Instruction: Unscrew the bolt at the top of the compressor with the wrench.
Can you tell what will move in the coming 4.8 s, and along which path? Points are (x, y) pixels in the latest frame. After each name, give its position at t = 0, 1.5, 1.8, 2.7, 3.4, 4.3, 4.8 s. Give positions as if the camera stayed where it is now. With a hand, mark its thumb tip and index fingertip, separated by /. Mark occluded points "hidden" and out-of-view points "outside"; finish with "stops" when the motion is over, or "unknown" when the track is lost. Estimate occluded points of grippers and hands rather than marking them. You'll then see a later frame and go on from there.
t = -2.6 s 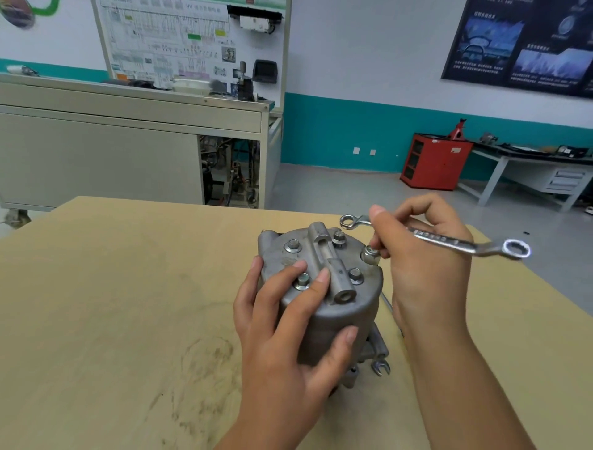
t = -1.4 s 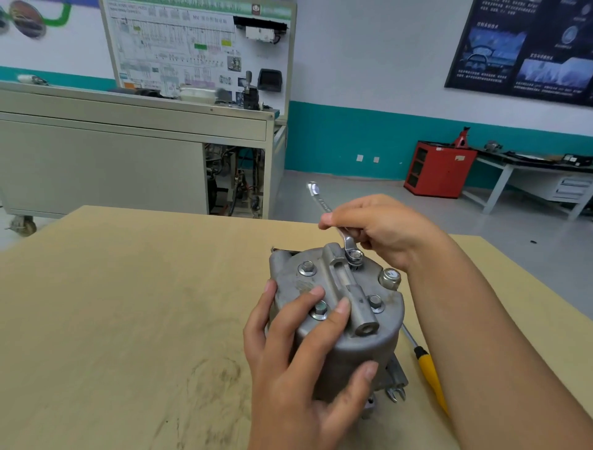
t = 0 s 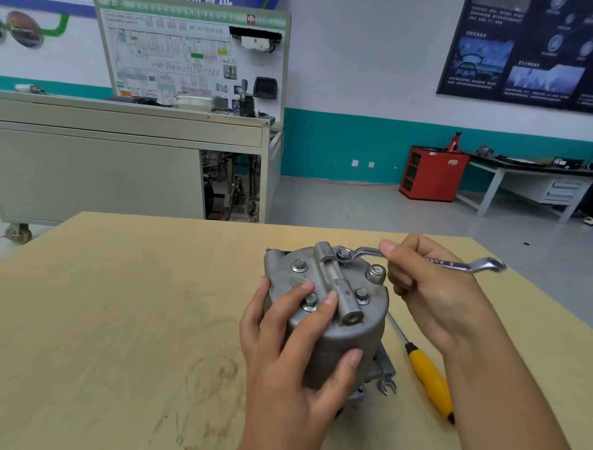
silver double-ended ring wrench: (424, 261) (417, 261) (409, 294) (347, 220) (372, 208) (432, 279) (440, 278)
silver hex bolt: (344, 254) (344, 258) (346, 255) (359, 249) (375, 251) (385, 249) (381, 250)
left hand: (361, 342)/(336, 291) (360, 342)/(334, 292) (364, 345)/(336, 291) (385, 289)/(367, 255) (395, 292)/(373, 260) stops
right hand: (380, 244)/(405, 268) (373, 232)/(389, 259) (371, 258)/(388, 285) (334, 205)/(326, 216) (358, 199)/(359, 203) (421, 244)/(426, 288) (428, 245)/(429, 287)

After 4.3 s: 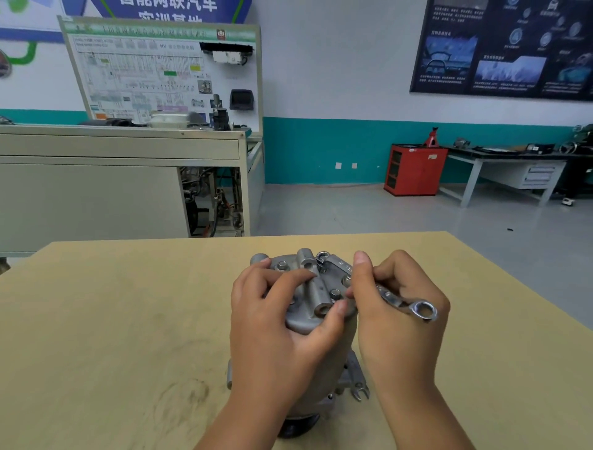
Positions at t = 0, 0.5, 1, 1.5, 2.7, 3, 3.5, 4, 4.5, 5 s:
silver double-ended ring wrench: (372, 285) (384, 282) (322, 234) (382, 221) (376, 283) (385, 281) (316, 234) (295, 225) (311, 225) (288, 289)
left hand: (339, 300)/(318, 272) (339, 300)/(318, 272) (342, 301)/(318, 273) (338, 300)/(317, 272) (330, 306)/(310, 272) (336, 305)/(313, 273) (338, 305)/(316, 271) (342, 301)/(320, 269) (340, 301)/(319, 271) (348, 304)/(306, 278)
right hand: (358, 251)/(369, 294) (370, 251)/(375, 292) (303, 221)/(305, 240) (352, 207)/(363, 221) (335, 266)/(329, 270) (340, 271)/(337, 266) (306, 227)/(301, 241) (290, 219)/(291, 239) (305, 215)/(299, 232) (286, 270)/(279, 270)

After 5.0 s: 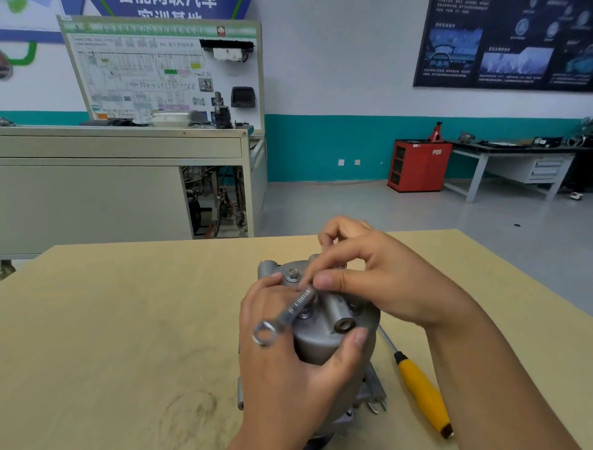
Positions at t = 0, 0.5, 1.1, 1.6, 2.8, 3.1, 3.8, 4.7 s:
silver double-ended ring wrench: (302, 301) (396, 312) (330, 241) (219, 316) (261, 233) (355, 230) (428, 256) (415, 294)
silver hex bolt: (339, 268) (339, 268) (338, 267) (338, 269) (338, 269) (338, 269) (336, 269) (207, 379)
left hand: (373, 321)/(324, 291) (367, 325)/(317, 297) (361, 328)/(316, 297) (223, 270)/(213, 241) (267, 240)/(260, 215) (333, 243)/(339, 228) (346, 255)/(353, 257) (213, 356)/(203, 368)
right hand: (301, 281)/(293, 281) (379, 309)/(352, 291) (336, 238)/(324, 246) (290, 236)/(275, 243) (333, 230)/(312, 245) (370, 225)/(349, 225) (439, 240)/(439, 245) (439, 272)/(428, 295)

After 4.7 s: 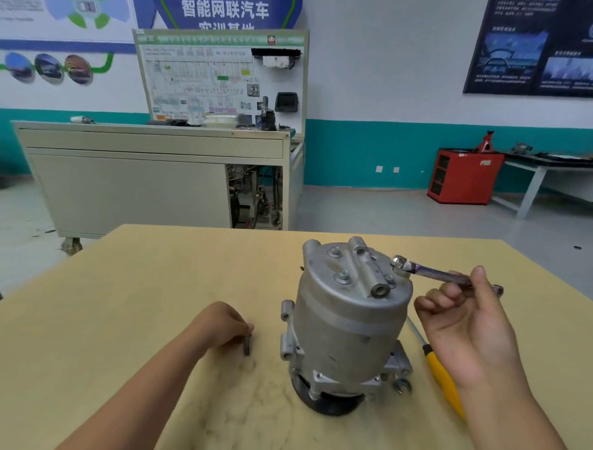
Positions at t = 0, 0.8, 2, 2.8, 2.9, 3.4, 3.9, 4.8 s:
silver double-ended ring wrench: (447, 276) (476, 304) (485, 312) (440, 262) (449, 263) (463, 284) (471, 297) (461, 281)
silver hex bolt: (247, 343) (261, 340) stops
left hand: (253, 326)/(244, 335) (252, 290)/(254, 287) (398, 341)/(375, 276) (398, 335)/(372, 277) (397, 335)/(369, 275) (393, 342)/(362, 272) (392, 356)/(354, 270) (397, 345)/(354, 272)
right hand: (472, 263)/(459, 280) (491, 278)/(473, 302) (491, 279)/(461, 286) (429, 224)/(431, 200) (441, 228)/(427, 214) (452, 255)/(414, 266) (444, 267)/(412, 278) (470, 257)/(440, 273)

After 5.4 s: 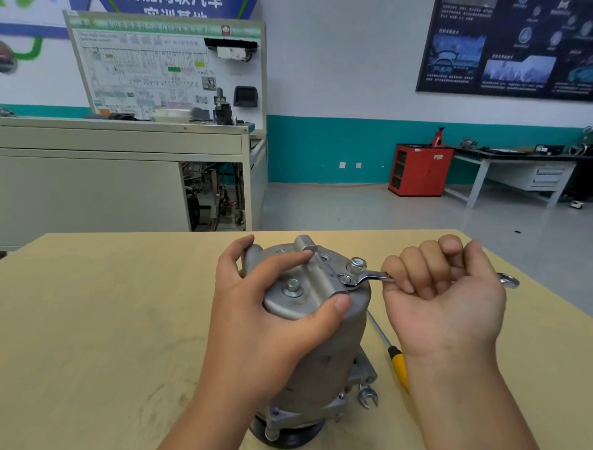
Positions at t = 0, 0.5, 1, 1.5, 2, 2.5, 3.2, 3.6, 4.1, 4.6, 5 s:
silver double-ended ring wrench: (426, 278) (407, 261) (356, 248) (317, 238) (343, 240) (405, 232) (451, 313) (423, 326) (434, 284) (336, 248) (341, 239)
left hand: (349, 321)/(325, 257) (339, 319)/(328, 259) (342, 314)/(327, 257) (341, 316)/(310, 265) (338, 311)/(307, 276) (338, 311)/(310, 275) (341, 302)/(309, 276) (340, 300)/(309, 274) (334, 303)/(308, 276) stops
right hand: (464, 234)/(458, 256) (419, 208)/(425, 229) (325, 229)/(333, 255) (291, 225)/(332, 246) (326, 218)/(326, 233) (396, 214)/(402, 229) (397, 271)/(396, 293) (390, 272)/(402, 326) (407, 272)/(409, 284) (315, 237)/(318, 243) (330, 216)/(327, 232)

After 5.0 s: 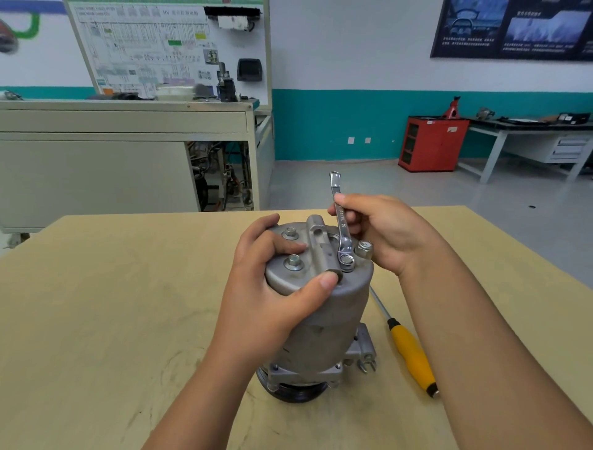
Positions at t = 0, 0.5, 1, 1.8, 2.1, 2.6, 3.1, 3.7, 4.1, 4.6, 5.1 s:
silver double-ended ring wrench: (341, 218) (402, 193) (403, 289) (409, 262) (346, 229) (318, 218) (371, 199) (418, 277) (408, 311) (408, 250) (329, 223)
silver hex bolt: (347, 261) (345, 264) (345, 264) (334, 263) (328, 266) (332, 266) (342, 263) stops
left hand: (331, 280)/(308, 255) (329, 283)/(307, 256) (330, 280)/(308, 254) (312, 290)/(294, 261) (304, 294)/(283, 265) (309, 292)/(287, 264) (315, 287)/(293, 260) (331, 279)/(307, 257) (331, 279)/(308, 254) (328, 282)/(307, 256) (326, 281)/(302, 257)
right hand: (331, 196)/(326, 212) (408, 183)/(408, 188) (395, 270)/(377, 282) (417, 254)/(415, 260) (345, 209)/(339, 218) (300, 198)/(296, 215) (361, 185)/(360, 192) (407, 251)/(405, 270) (410, 287)/(389, 302) (422, 234)/(415, 236) (305, 203)/(314, 224)

